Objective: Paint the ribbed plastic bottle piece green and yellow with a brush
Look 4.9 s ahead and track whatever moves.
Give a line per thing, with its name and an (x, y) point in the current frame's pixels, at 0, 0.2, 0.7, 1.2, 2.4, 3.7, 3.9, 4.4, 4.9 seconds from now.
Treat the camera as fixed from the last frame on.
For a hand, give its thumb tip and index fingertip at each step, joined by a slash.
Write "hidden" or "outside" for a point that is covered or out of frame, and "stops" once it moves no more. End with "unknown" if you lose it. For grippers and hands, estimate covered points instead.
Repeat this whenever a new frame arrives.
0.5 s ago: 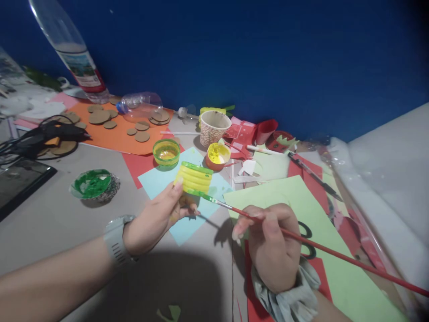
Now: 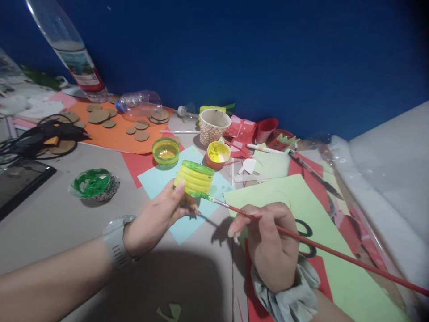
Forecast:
yellow and green ribbed plastic bottle piece: (195, 179) (195, 179) (194, 178) (195, 178) (194, 177) (192, 172) (187, 167) (197, 178) (195, 195)
long red-handled paintbrush: (302, 239) (302, 237) (303, 233) (311, 242) (310, 241) (325, 250) (346, 243) (254, 244) (260, 252)
left hand: (184, 180)/(196, 187) (183, 180)/(195, 186) (183, 178)/(196, 182) (182, 179)/(200, 184) (185, 178)/(198, 184) (178, 172)/(199, 175) (177, 169)/(197, 172) (182, 176)/(200, 168) (199, 204)/(214, 183)
right hand: (263, 211)/(255, 219) (264, 210)/(256, 219) (268, 207)/(258, 218) (273, 213)/(264, 222) (270, 212)/(260, 218) (279, 207)/(270, 207) (283, 198)/(282, 195) (244, 215)/(229, 205) (241, 232)/(228, 229)

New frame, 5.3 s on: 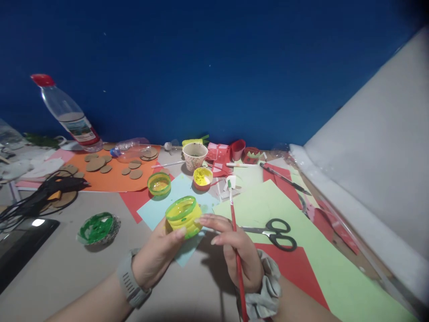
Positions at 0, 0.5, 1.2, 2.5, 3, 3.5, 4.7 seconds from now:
long red-handled paintbrush: (237, 251) (284, 248) (293, 246) (289, 247) (286, 254) (288, 246) (287, 247)
left hand: (187, 223)/(195, 202) (181, 213)/(189, 205) (194, 213)/(198, 215) (197, 214)/(194, 228) (197, 215)/(198, 219) (196, 215)/(198, 210) (196, 216)/(198, 209)
right hand: (224, 246)/(212, 245) (249, 219)/(238, 203) (242, 234)/(237, 232) (241, 232)/(239, 235) (239, 238)/(238, 240) (240, 230)/(240, 233) (244, 235)/(241, 237)

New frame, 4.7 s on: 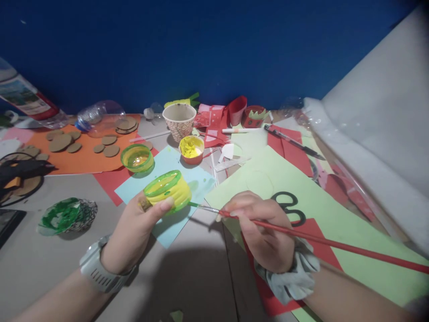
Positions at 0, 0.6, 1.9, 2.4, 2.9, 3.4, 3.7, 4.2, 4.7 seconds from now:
yellow and green ribbed plastic bottle piece: (168, 192) (169, 194) (170, 198) (170, 198) (170, 199) (170, 202) (170, 202) (172, 206) (171, 208)
long red-handled paintbrush: (298, 233) (284, 210) (278, 200) (279, 200) (281, 199) (276, 198) (270, 197) (259, 191) (254, 193)
left hand: (175, 196)/(181, 186) (170, 192)/(182, 181) (168, 200)/(182, 181) (168, 198)/(184, 185) (170, 199)/(184, 189) (163, 198)/(182, 188) (166, 202)/(186, 190) (168, 211)/(187, 192) (170, 218)/(186, 191)
right hand: (237, 216)/(233, 221) (227, 207)/(224, 211) (225, 202)/(225, 207) (225, 199)/(227, 207) (235, 197)/(238, 207) (225, 199)/(230, 207) (227, 199)/(230, 207) (226, 196)/(226, 205) (226, 195)/(229, 203)

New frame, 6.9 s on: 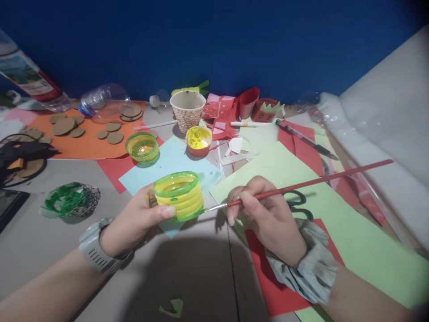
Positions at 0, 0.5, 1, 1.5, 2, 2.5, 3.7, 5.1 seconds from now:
long red-handled paintbrush: (287, 189) (291, 186) (272, 193) (280, 192) (286, 196) (293, 195) (294, 218) (300, 222)
left hand: (176, 202)/(194, 184) (177, 204)/(194, 182) (175, 199)/(191, 177) (176, 196)/(192, 178) (175, 194)/(190, 178) (175, 195)/(189, 178) (180, 194)/(191, 178) (176, 194)/(190, 177)
right hand: (241, 191)/(247, 202) (242, 187)/(247, 198) (240, 195)/(234, 203) (238, 198)/(233, 203) (236, 197)/(229, 200) (239, 194)/(233, 198) (246, 203)/(235, 207) (252, 207)/(242, 214)

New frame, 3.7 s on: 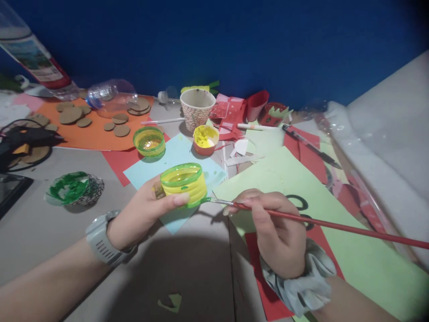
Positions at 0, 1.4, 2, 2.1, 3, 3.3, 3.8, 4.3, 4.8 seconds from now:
yellow and green ribbed plastic bottle piece: (184, 185) (184, 187) (185, 187) (185, 187) (186, 186) (184, 185) (184, 183) (183, 184) (192, 204)
long red-handled paintbrush: (305, 220) (312, 225) (308, 228) (308, 226) (352, 247) (347, 243) (347, 233) (327, 237) (270, 240)
left hand: (187, 190)/(198, 175) (184, 189)/(197, 174) (183, 190)/(197, 174) (184, 191)/(198, 173) (184, 186)/(199, 181) (184, 185)/(197, 177) (182, 184)/(198, 177) (181, 189)/(194, 177) (196, 230)/(203, 186)
right hand: (254, 203)/(244, 206) (261, 208)/(252, 213) (261, 210)/(250, 213) (257, 208)/(247, 211) (278, 220)/(272, 223) (270, 216)/(265, 221) (263, 200)/(261, 207) (274, 200)/(262, 196) (244, 227)/(231, 226)

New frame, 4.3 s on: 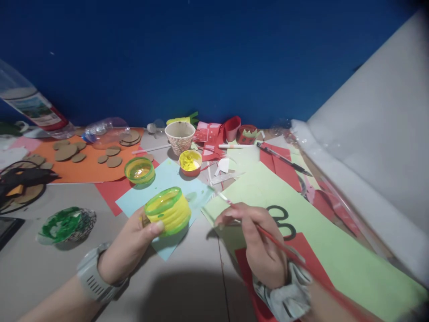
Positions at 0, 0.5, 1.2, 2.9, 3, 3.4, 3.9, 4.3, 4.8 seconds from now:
yellow and green ribbed plastic bottle piece: (168, 211) (175, 229) (178, 216) (167, 205) (168, 206) (171, 208) (172, 209) stops
long red-handled paintbrush: (280, 246) (241, 255) (242, 249) hidden (252, 283) (237, 274) (233, 274) (239, 268) (248, 264)
left hand: (165, 216)/(179, 202) (178, 253)/(187, 210) (174, 232)/(172, 198) (163, 207)/(176, 193) (165, 207)/(178, 193) (173, 212)/(183, 194) (173, 214)/(182, 197) (177, 216)/(184, 200) (177, 217)/(183, 201)
right hand: (244, 217)/(231, 216) (221, 246)/(209, 245) (228, 241)/(219, 250) unknown

